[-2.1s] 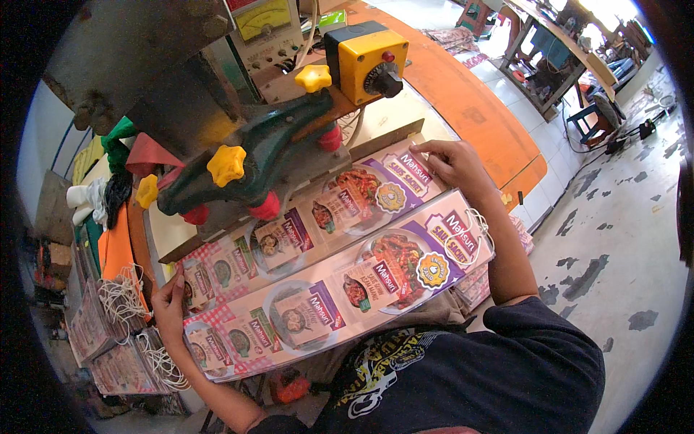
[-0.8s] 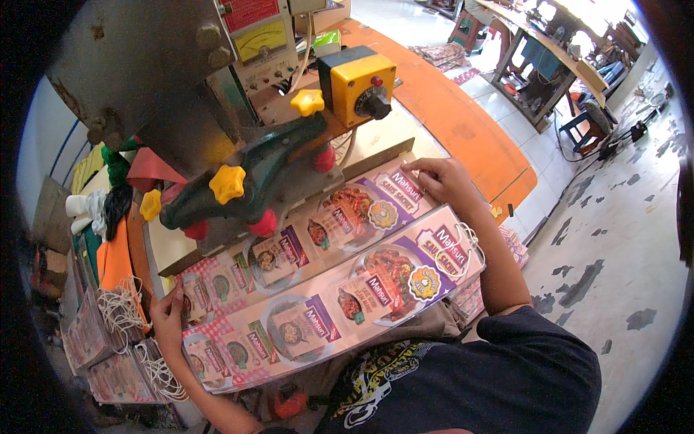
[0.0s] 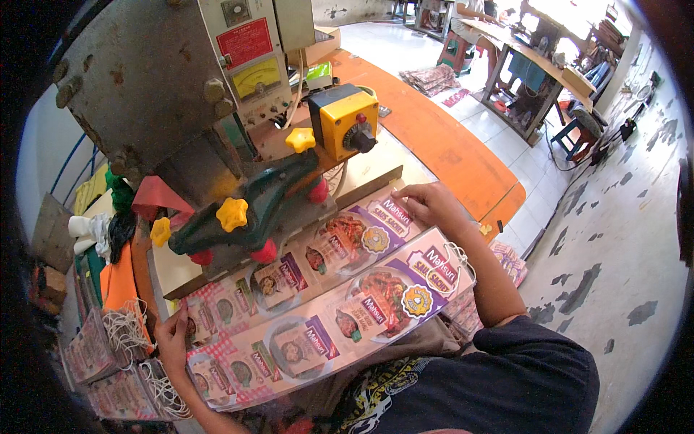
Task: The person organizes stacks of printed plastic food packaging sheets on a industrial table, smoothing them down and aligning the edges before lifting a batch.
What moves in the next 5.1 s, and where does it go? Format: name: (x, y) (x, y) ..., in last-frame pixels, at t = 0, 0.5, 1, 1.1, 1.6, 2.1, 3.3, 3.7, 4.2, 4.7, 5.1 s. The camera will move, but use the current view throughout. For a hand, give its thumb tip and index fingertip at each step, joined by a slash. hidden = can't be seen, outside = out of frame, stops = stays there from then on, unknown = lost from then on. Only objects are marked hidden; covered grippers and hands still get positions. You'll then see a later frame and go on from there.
right hand: (404, 201)/(399, 197) (403, 197)/(400, 197) (407, 201)/(399, 194) (406, 201)/(398, 194) (405, 201)/(398, 194) (404, 203)/(398, 197) (408, 199)/(401, 193) (408, 200)/(400, 195) (412, 198)/(401, 192) (417, 195)/(407, 191) (424, 189)/(409, 185)

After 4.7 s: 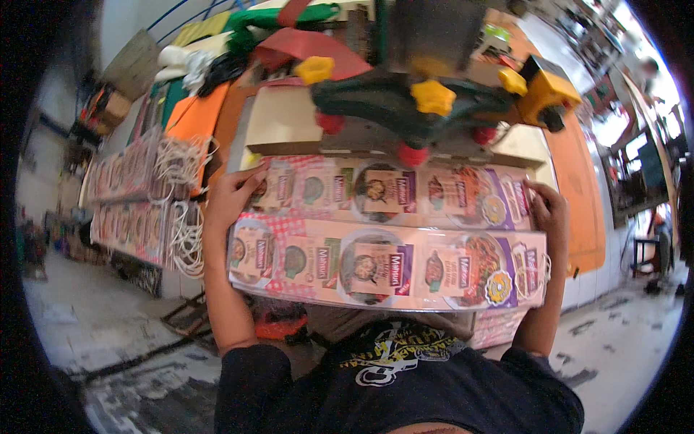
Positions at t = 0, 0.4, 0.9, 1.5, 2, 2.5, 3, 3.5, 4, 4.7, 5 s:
left hand: (262, 176)/(261, 166) (262, 179)/(266, 164) (264, 179)/(267, 166) (264, 177)/(267, 165) (264, 180)/(268, 164) (257, 178)/(257, 166) (254, 177)/(254, 165) (251, 179)/(251, 169) (253, 176)/(254, 166) (239, 176)/(244, 170) (237, 176)/(240, 173)

